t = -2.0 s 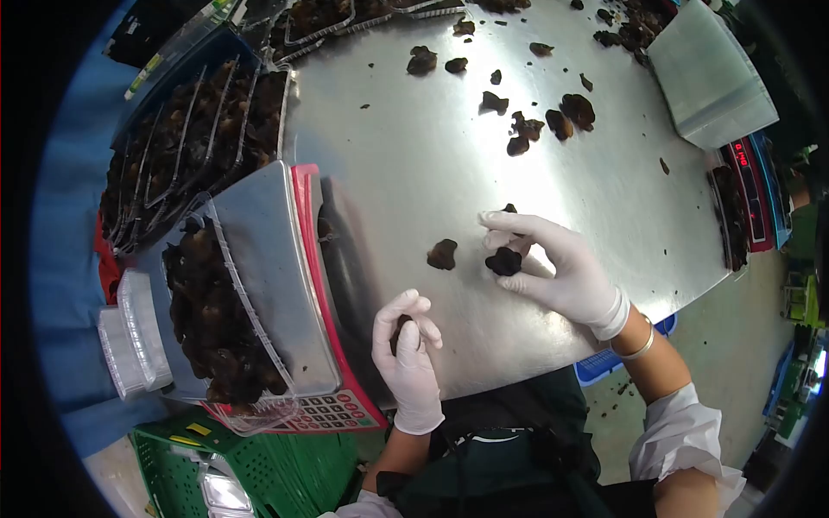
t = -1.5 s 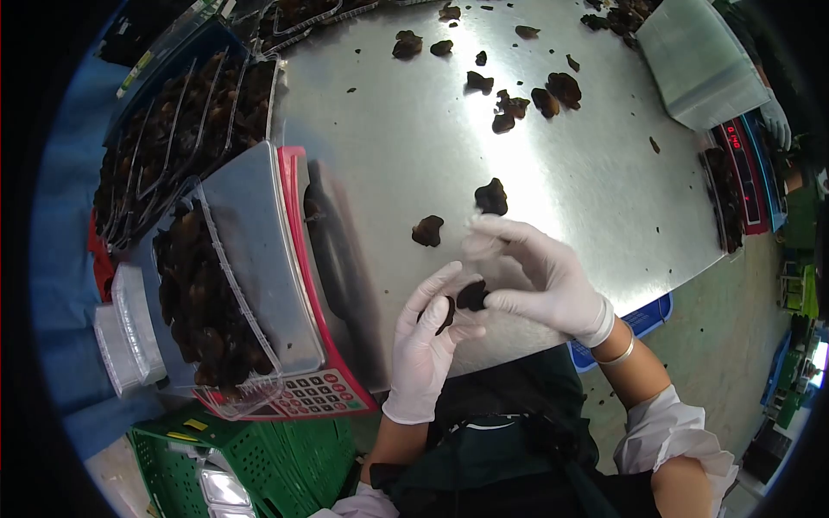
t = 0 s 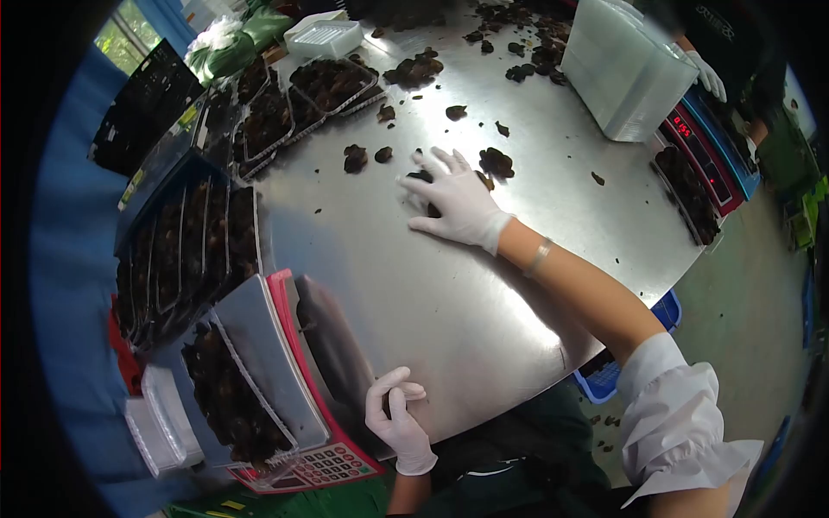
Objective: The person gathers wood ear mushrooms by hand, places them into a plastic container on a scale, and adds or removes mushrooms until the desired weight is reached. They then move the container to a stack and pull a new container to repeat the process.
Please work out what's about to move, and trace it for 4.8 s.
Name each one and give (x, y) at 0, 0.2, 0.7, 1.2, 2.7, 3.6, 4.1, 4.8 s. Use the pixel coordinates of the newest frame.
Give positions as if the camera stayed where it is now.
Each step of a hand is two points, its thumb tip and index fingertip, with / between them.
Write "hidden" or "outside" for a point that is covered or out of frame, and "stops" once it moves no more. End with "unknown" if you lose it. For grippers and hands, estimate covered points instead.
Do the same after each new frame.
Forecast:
handful of wood ear mushrooms: (387, 404) (387, 403) (389, 405) (393, 404) (438, 396) (462, 403) (474, 428) (430, 445)
large brown wood ear mushroom: (496, 163) (496, 163) (496, 163) (496, 163) (496, 163) (480, 334) (480, 413) hidden
left hand: (395, 388)/(401, 374) (395, 385)/(399, 372) (399, 388)/(404, 375) (402, 386)/(407, 373) (402, 377)/(433, 352) (429, 375)/(479, 360) (459, 414)/(479, 386) (418, 441)/(410, 405)
right hand: (420, 202)/(414, 181) (440, 200)/(444, 190) (688, 287)/(691, 283) (394, 191)/(375, 179) (508, 166)/(509, 135) (488, 344)/(481, 333) (494, 418)/(489, 413) (448, 388)/(432, 375)

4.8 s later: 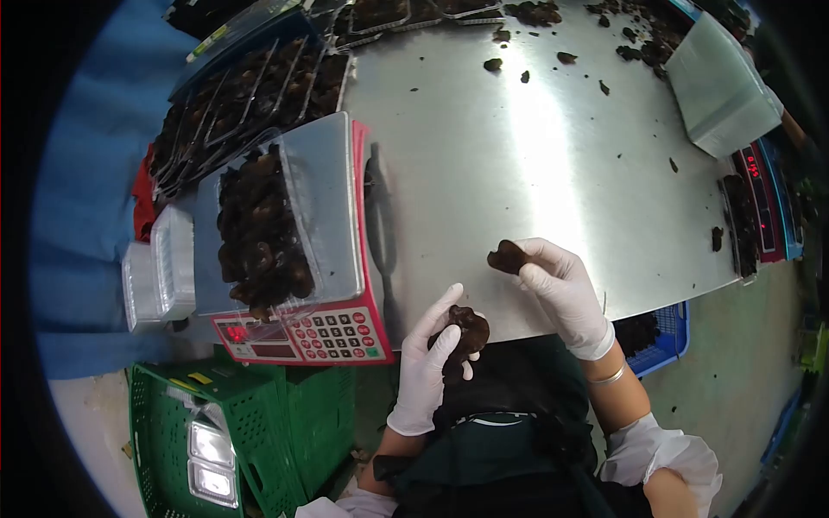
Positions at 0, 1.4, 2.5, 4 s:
clear plastic tray filled with mushrooms: (264, 231) (264, 231) (282, 226) (249, 88)
left hand: (458, 325)/(456, 288) (171, 189)/(203, 150) (227, 285)/(233, 261) (176, 263)/(176, 264)
right hand: (516, 268)/(498, 255) (561, 301)/(553, 296) (297, 212)/(306, 189) (563, 250)/(548, 247)

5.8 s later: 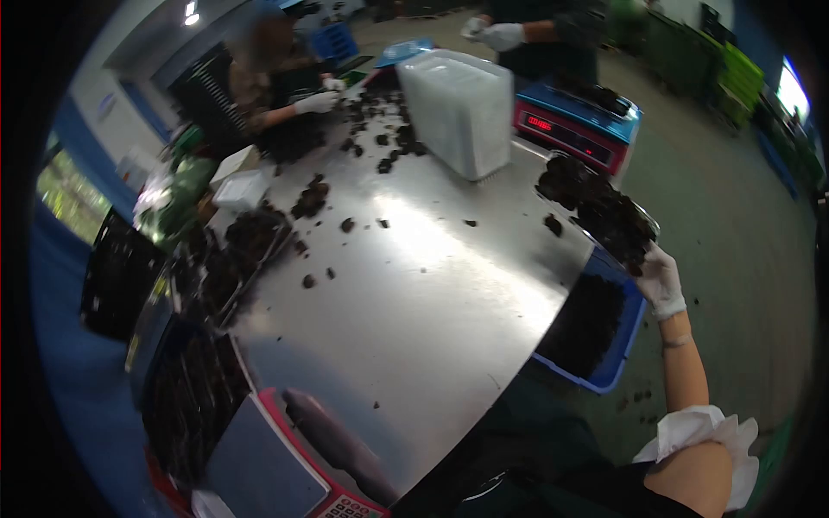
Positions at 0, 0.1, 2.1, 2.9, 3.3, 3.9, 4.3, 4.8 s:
second clear plastic tray filled with mushrooms: hidden (585, 204) (156, 419) (169, 401) stops

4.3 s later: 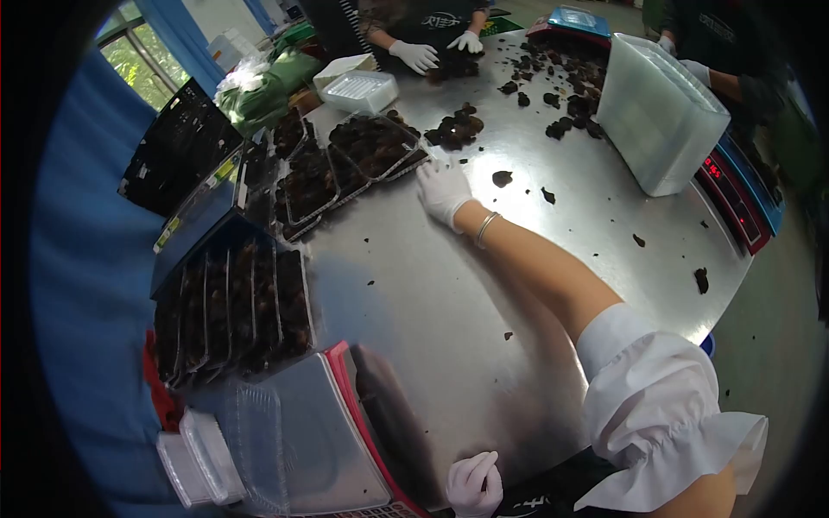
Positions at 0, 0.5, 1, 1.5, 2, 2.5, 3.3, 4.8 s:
left hand: (490, 466)/(494, 457) (488, 469)/(494, 463) (467, 492)/(435, 475) (480, 484)/(458, 471) (486, 476)/(473, 462) (477, 477)/(471, 464) (463, 517)/(455, 502) (481, 479)/(480, 464)
right hand: (419, 192)/(419, 172) (645, 260)/(638, 240) (490, 395)/(488, 351) (482, 387)/(472, 343) (346, 325)/(333, 294) (555, 208)/(567, 185) (485, 425)/(484, 390) (594, 332)/(603, 285)

